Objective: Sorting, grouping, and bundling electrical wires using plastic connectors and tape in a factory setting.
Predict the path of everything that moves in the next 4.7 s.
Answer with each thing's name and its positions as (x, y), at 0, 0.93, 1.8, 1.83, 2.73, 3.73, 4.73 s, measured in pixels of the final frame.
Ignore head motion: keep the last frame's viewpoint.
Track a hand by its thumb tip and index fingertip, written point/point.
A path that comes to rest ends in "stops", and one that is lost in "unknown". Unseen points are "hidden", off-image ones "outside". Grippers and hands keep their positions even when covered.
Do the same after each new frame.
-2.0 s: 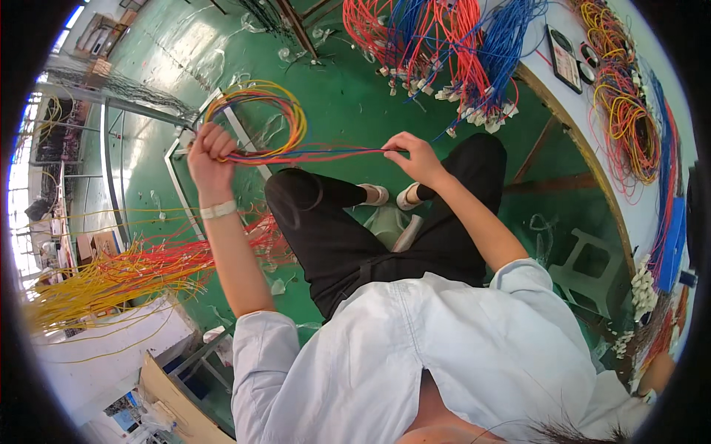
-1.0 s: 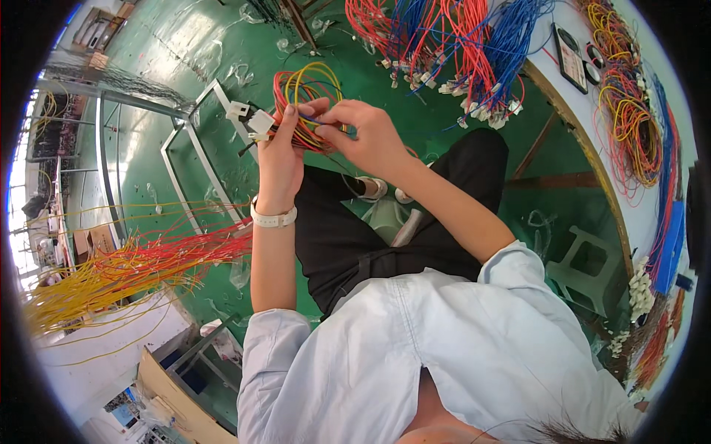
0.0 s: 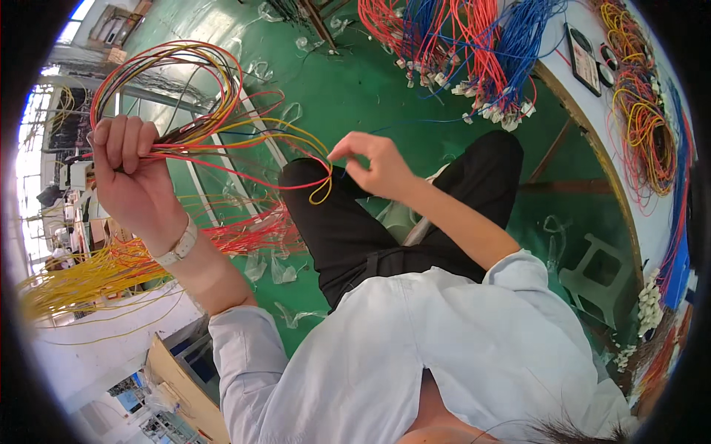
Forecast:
coiled multicolored wire harness: (183, 117) (215, 115) (232, 121) (232, 121) (216, 133) (246, 135) (236, 149)
left hand: (98, 133)/(102, 150) (114, 111)/(114, 129) (154, 117)/(154, 132) (154, 117)/(153, 133) (151, 129)/(155, 139) (179, 136)/(182, 142) (183, 144)/(188, 142)
right hand: (353, 161)/(338, 155) (353, 120)/(325, 118) (327, 171)/(311, 142) (323, 175)/(309, 143) (294, 262)/(278, 221) (431, 126)/(425, 139) (438, 135)/(436, 149)

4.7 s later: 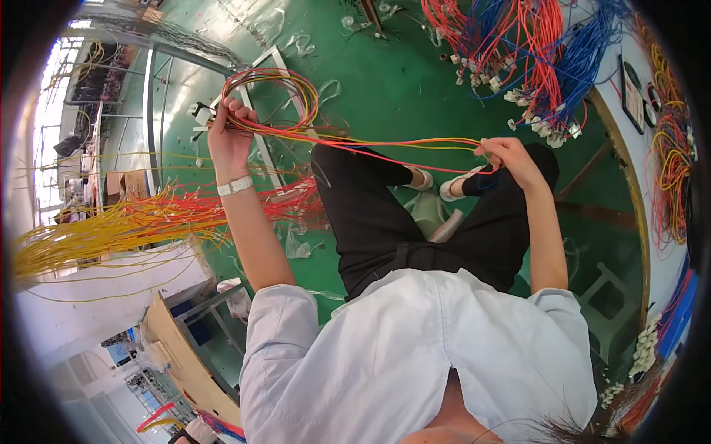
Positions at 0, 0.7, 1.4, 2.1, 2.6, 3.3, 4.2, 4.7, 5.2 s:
coiled multicolored wire harness: (278, 117) (291, 124) (282, 119) (428, 128) (349, 109) (305, 115) (337, 100) (396, 98) (397, 119)
left hand: (219, 104)/(225, 103) (206, 115)/(209, 139) (190, 119)/(197, 138) (404, 101)/(418, 106) (279, 82)/(282, 87) (235, 101)/(237, 106) (291, 82)/(300, 82) (343, 103)/(356, 101) (381, 88)/(390, 93)
right hand: (485, 138)/(480, 152) (557, 166)/(551, 182) (526, 147)/(510, 153) (421, 88)/(410, 91) (452, 149)/(454, 146) (423, 203)/(413, 172) (402, 152)/(401, 161) (380, 128)/(379, 111) (447, 114)/(440, 121)

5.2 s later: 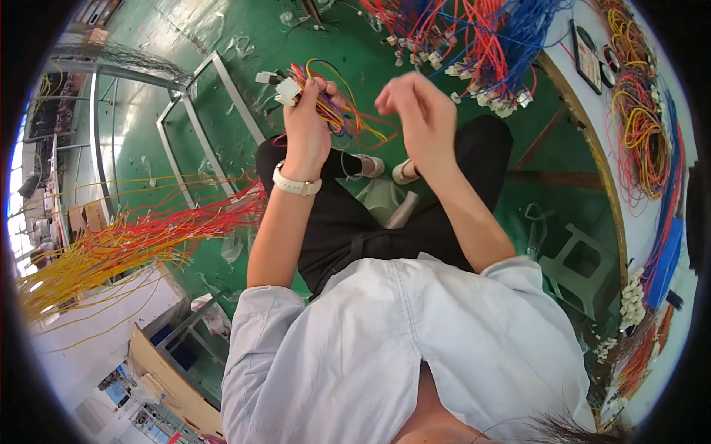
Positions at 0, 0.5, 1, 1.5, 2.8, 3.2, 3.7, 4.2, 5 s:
coiled multicolored wire harness: (333, 109) (355, 117) (374, 129) (362, 131) (383, 141) hidden hidden hidden hidden
left hand: (314, 79)/(323, 83) (330, 91)/(338, 96) (347, 97)/(357, 109) (348, 106)/(358, 107) (351, 98)/(358, 92) (409, 256)/(452, 252) (231, 189)/(245, 174) unknown
right hand: (384, 96)/(378, 105) (390, 104)/(376, 99) (354, 129)/(352, 142) (367, 142)/(351, 124) (398, 188)/(424, 132) unknown

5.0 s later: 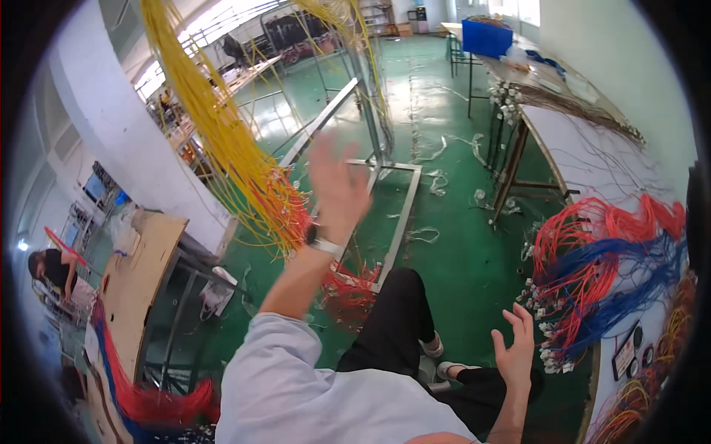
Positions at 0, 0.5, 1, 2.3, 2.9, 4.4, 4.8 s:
single yellow wire: hidden hidden hidden (486, 243) (494, 265) (419, 350) (372, 262)
thin brown wire with white connector: hidden hidden hidden hidden hidden (508, 232) (525, 250)
left hand: (357, 165)/(349, 139) (244, 88)/(236, 88) unknown
right hand: (498, 332)/(507, 313) (476, 329)/(483, 313) (471, 351)/(478, 337) (492, 289)/(489, 296) (516, 301)/(506, 309) (448, 338)/(442, 336) (455, 334)/(447, 333)

